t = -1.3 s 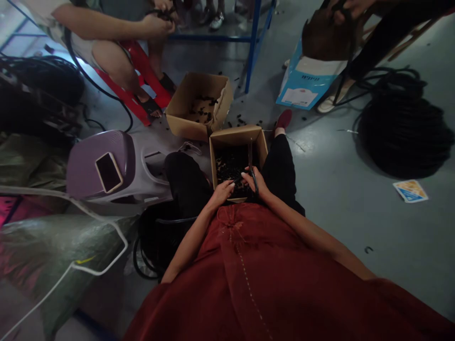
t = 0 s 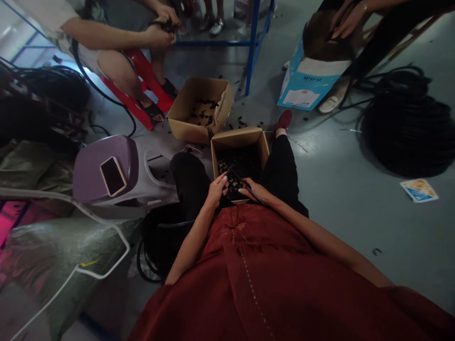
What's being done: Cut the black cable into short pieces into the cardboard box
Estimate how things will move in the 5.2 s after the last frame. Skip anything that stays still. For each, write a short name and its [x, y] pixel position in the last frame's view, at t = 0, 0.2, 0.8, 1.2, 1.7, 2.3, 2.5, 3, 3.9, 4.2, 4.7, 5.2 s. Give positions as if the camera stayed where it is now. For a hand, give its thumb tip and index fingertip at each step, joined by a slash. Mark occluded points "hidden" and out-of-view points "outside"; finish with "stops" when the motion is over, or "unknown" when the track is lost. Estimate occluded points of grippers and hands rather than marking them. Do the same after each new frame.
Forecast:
left hand: [228, 178]/[229, 172] [230, 179]/[230, 173] [231, 179]/[232, 174] [231, 179]/[231, 174] [230, 179]/[232, 185] [234, 181]/[235, 188] [234, 181]/[235, 186] [234, 181]/[236, 185] [235, 183]/[235, 181] [230, 180]/[230, 177] stops

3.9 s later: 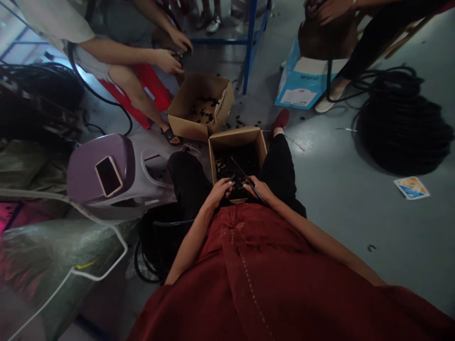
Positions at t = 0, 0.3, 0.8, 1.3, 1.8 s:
dark metal scissors: [247, 179] [247, 180] [245, 186] [245, 187] [245, 190]
left hand: [233, 182]/[233, 180] [228, 180]/[229, 176] [226, 179]/[227, 173] [228, 180]/[229, 176] [229, 179]/[228, 179]

